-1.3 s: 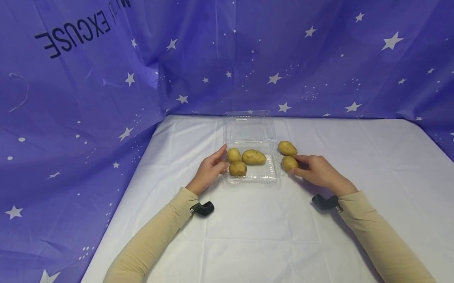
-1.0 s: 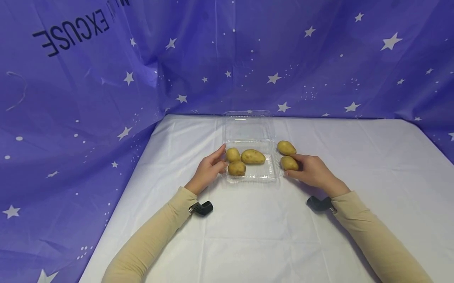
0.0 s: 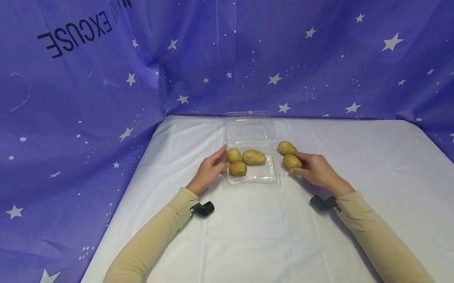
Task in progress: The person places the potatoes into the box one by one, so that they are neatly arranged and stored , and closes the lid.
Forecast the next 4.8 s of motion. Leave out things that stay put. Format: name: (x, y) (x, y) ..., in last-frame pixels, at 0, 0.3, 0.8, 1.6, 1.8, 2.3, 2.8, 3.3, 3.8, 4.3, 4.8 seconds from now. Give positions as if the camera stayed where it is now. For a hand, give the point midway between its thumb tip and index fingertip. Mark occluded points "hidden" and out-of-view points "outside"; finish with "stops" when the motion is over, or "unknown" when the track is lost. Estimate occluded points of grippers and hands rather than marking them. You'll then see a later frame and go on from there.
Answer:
yellow potato: (292, 162) (292, 161) (295, 159) (271, 150) (266, 152) (257, 159) (255, 163) (255, 164) (255, 170) stops
right hand: (292, 162) (293, 162) (294, 159) (271, 151) (264, 153) (254, 161) (253, 162) (254, 164) (254, 165) (258, 158) (285, 141)

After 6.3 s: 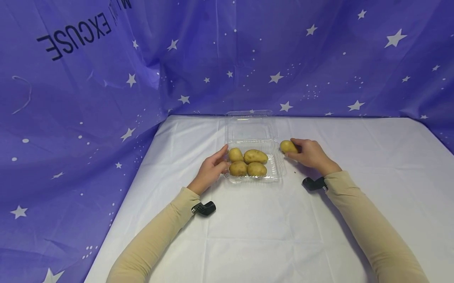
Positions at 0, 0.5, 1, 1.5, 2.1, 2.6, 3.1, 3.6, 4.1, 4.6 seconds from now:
yellow potato: (289, 147) (289, 147) (289, 147) (291, 142) (286, 140) (275, 146) (267, 154) (265, 158) (268, 160) (268, 160)
right hand: (289, 147) (289, 148) (289, 148) (291, 144) (285, 142) (274, 147) (266, 154) stops

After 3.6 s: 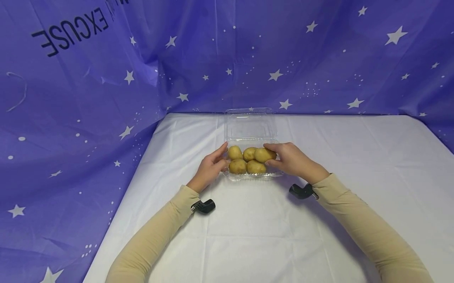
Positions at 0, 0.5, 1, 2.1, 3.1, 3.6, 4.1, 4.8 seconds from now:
left hand: (226, 152) (226, 152) (226, 152) (226, 152) (224, 137) (224, 134) (224, 132) (220, 131)
right hand: (265, 154) (265, 154) (265, 154) (279, 146) (278, 134) (276, 133) (278, 129) (286, 129)

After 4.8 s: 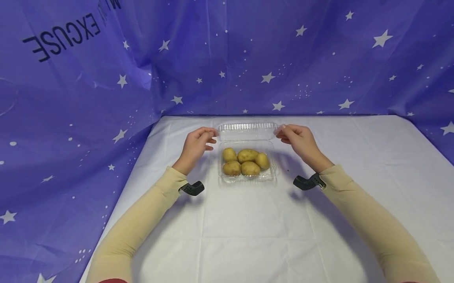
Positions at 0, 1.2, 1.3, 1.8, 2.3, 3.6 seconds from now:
left hand: (214, 133) (214, 159) (215, 161) (218, 165) stops
right hand: (279, 130) (279, 155) (279, 157) (278, 162) stops

